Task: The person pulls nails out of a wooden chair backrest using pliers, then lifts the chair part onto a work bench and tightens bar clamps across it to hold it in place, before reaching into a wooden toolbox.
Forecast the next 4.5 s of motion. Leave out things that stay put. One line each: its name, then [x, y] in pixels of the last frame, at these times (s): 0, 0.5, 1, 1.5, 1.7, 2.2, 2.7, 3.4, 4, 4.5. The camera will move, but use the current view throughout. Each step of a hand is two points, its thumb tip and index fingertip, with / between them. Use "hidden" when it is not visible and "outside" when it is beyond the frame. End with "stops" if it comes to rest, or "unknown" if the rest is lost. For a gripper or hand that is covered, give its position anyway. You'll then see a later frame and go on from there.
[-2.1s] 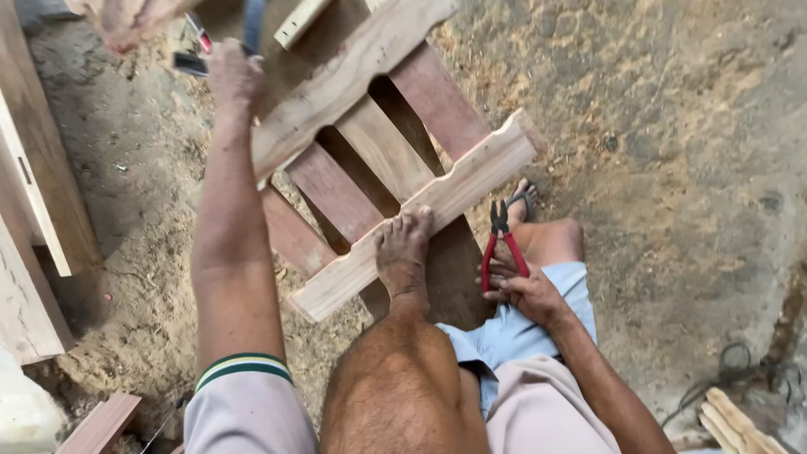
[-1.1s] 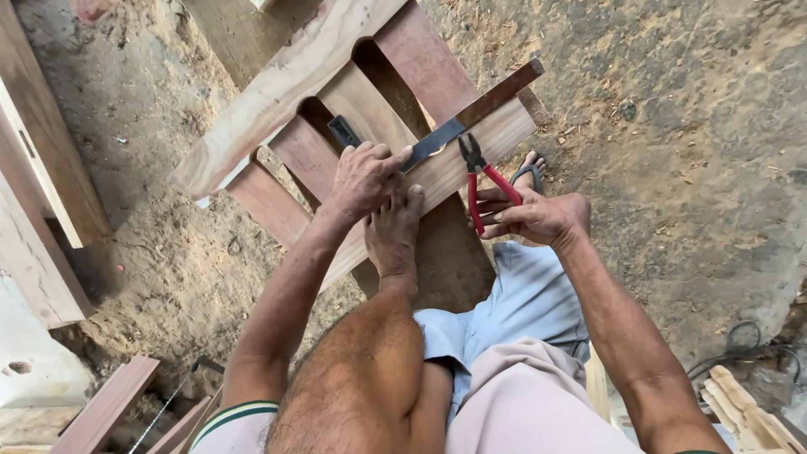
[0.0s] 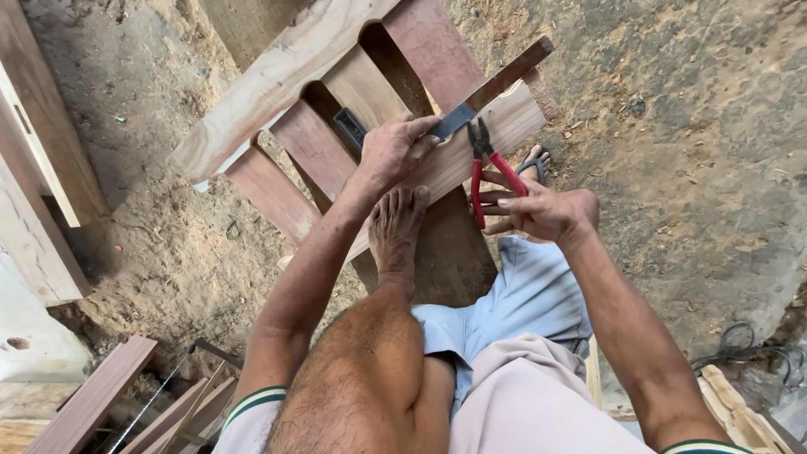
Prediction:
red-handled pliers: [485, 164] [488, 162] [489, 163] [484, 165] [481, 161] [483, 158] [485, 162] [487, 157] [574, 219] [516, 220]
left hand: [437, 140]/[439, 119] [435, 150]/[440, 127] [435, 150]/[442, 126] [435, 150]/[440, 127] [436, 150]/[441, 128] [446, 144]/[473, 116] [443, 148]/[472, 118] [455, 143]/[447, 114] [459, 142]/[453, 115] [498, 183]/[499, 170]
right hand: [502, 203]/[479, 172] [465, 203]/[502, 152] [490, 196]/[481, 171] [502, 195]/[479, 173] [503, 190]/[477, 173] [498, 187]/[474, 181] [504, 180]/[468, 189] [502, 175]/[473, 187] [603, 258]/[548, 270] [538, 244]/[498, 258]

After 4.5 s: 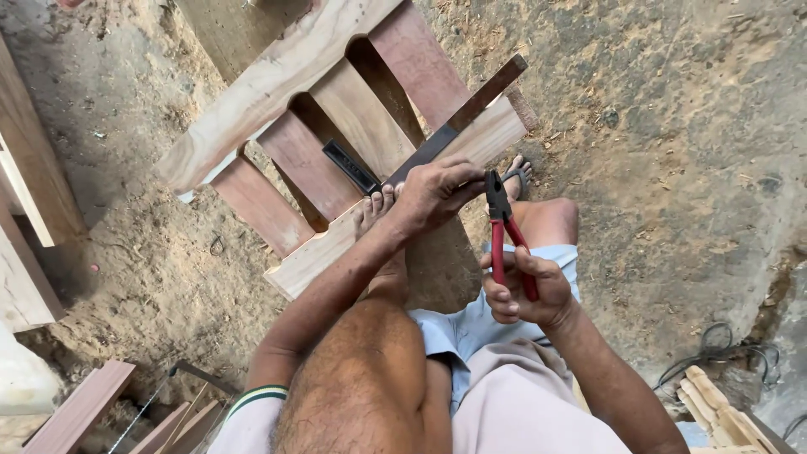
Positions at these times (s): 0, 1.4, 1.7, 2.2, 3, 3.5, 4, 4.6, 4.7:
red-handled pliers: [502, 224] [488, 159] [481, 150] [482, 151] [485, 148] [489, 145] [468, 156] [596, 155] [626, 143]
metal try square with black handle: [432, 146] [454, 130] [451, 129] [447, 128] [449, 123] [449, 125] [447, 133] stops
left hand: [483, 189]/[484, 176] [451, 145]/[448, 118] [451, 145]/[446, 123] [439, 152]/[469, 119] [446, 141]/[457, 111] [452, 144]/[451, 116] [445, 146]/[448, 119] [445, 140]/[444, 114] [445, 139]/[446, 116]
right hand: [524, 247]/[485, 262] [507, 193]/[479, 180] [501, 180]/[472, 174] [497, 181]/[473, 179] [498, 170]/[476, 185] [496, 167]/[475, 183] [463, 180]/[440, 182] [563, 196]/[526, 186] [595, 187]/[553, 181]

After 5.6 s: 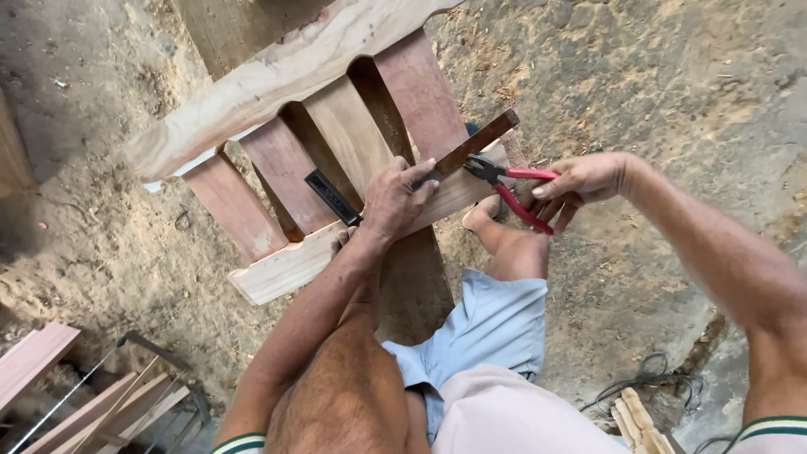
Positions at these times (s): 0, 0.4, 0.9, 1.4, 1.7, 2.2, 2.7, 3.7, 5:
red-handled pliers: [506, 184] [483, 181] [487, 180] [489, 178] [488, 184] [530, 241] [505, 263] [421, 301] [412, 299]
metal try square with black handle: [439, 172] [433, 174] [432, 175] [444, 160] [444, 165] [442, 167] [423, 182] [423, 182] [364, 63]
left hand: [436, 185]/[433, 164] [434, 184]/[431, 162] [434, 184]/[431, 163] [454, 170]/[462, 140] [451, 170]/[460, 141] [448, 179]/[447, 138] [480, 237]/[480, 238] [422, 135]/[429, 101] [311, 101]/[325, 102]
right hand: [536, 194]/[523, 207] [505, 194]/[489, 208] [512, 188]/[498, 211] [507, 190]/[506, 215] [506, 194]/[509, 221] [550, 262]/[538, 282] [532, 289]/[536, 254] [421, 313]/[416, 297] [416, 290]/[420, 284]

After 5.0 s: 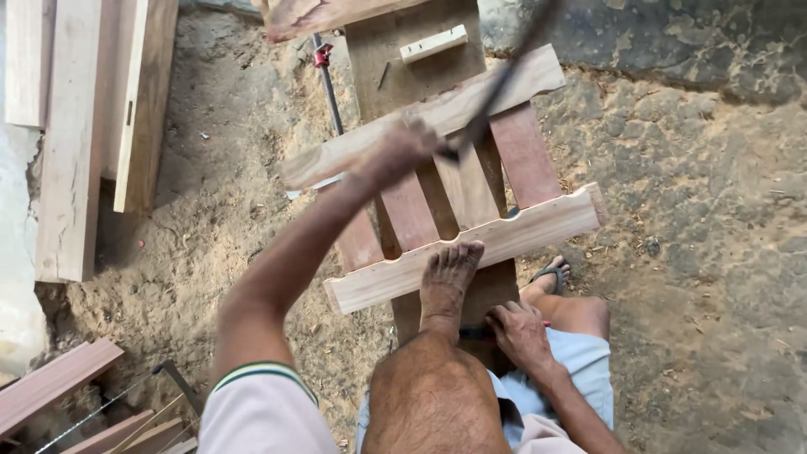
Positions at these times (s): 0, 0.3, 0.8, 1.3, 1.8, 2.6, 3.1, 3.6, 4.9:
red-handled pliers: [483, 332] [485, 330] [500, 334] stops
metal try square with black handle: [485, 111] [396, 38] [395, 31] stops
scalloped wooden rail with mortise slots: [464, 248] [464, 248] [464, 248] [472, 234] [457, 232] [448, 144] [442, 149] [441, 157] [441, 159]
slatted wooden chair backrest: [432, 187] [432, 187] [432, 187] [425, 159] [451, 243] [429, 196] [429, 197] [425, 197] [428, 180]
left hand: [428, 143]/[439, 145] [388, 81]/[397, 69] [321, 235]/[302, 227] [324, 270]/[328, 260] [139, 248]/[228, 232] [219, 217]/[235, 211] [356, 185]/[364, 176] [357, 187]/[362, 175] [364, 183]/[367, 163]
right hand: [489, 320]/[493, 316] [490, 316]/[493, 313] [559, 249]/[573, 242] [608, 190]/[617, 179] [706, 218]/[722, 201] [499, 155]/[536, 138] [499, 157]/[534, 137] [494, 161]/[522, 140] [464, 159]/[478, 104]

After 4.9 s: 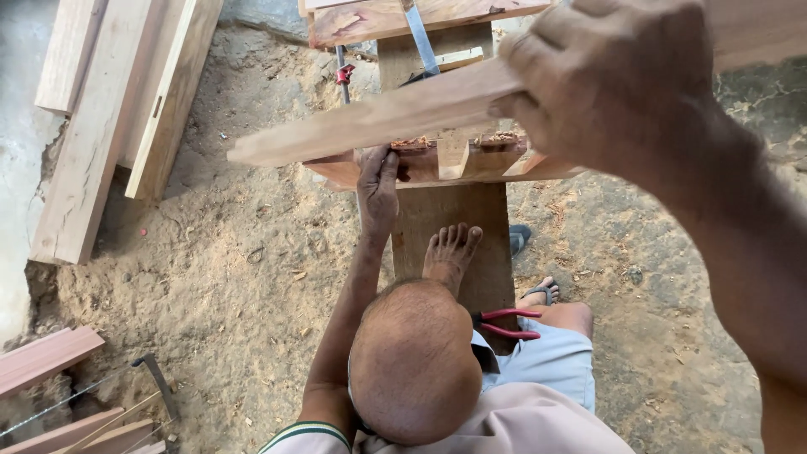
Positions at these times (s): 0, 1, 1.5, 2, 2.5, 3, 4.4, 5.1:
scalloped wooden rail with mortise slots: [485, 91] [643, 171] [692, 196] [752, 182] [786, 173] [800, 161] [701, 145] outside
left hand: [393, 158]/[397, 142] [414, 172]/[386, 137] [401, 180]/[364, 138] [548, 220]/[550, 216] [595, 216]/[578, 236] [571, 196]/[573, 199] unknown

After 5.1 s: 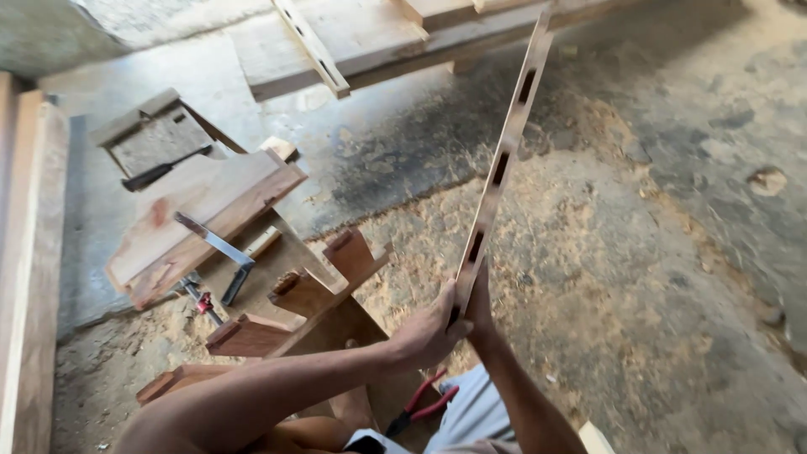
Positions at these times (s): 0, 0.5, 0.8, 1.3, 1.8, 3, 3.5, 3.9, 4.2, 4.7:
scalloped wooden rail with mortise slots: [502, 164] [517, 179] [515, 209] [462, 153] [453, 160] [368, 149] [238, 303] [236, 320] [232, 324] [229, 298]
left hand: [467, 319]/[453, 280] [450, 326]/[436, 301] [443, 309]/[414, 310] [333, 283]/[335, 282] [393, 328]/[385, 299] [345, 260]/[342, 250] [346, 259]/[356, 249] [364, 262]/[368, 262] [352, 288]/[349, 278] [305, 281]/[300, 274]
right hand: [479, 270]/[459, 265] [508, 243]/[478, 242] [491, 249]/[487, 222] [461, 185]/[444, 182] [466, 177]/[425, 195] [375, 199]/[402, 189] [321, 257]/[333, 224] [313, 266]/[329, 237] [312, 267]/[330, 237] [309, 250]/[323, 225]

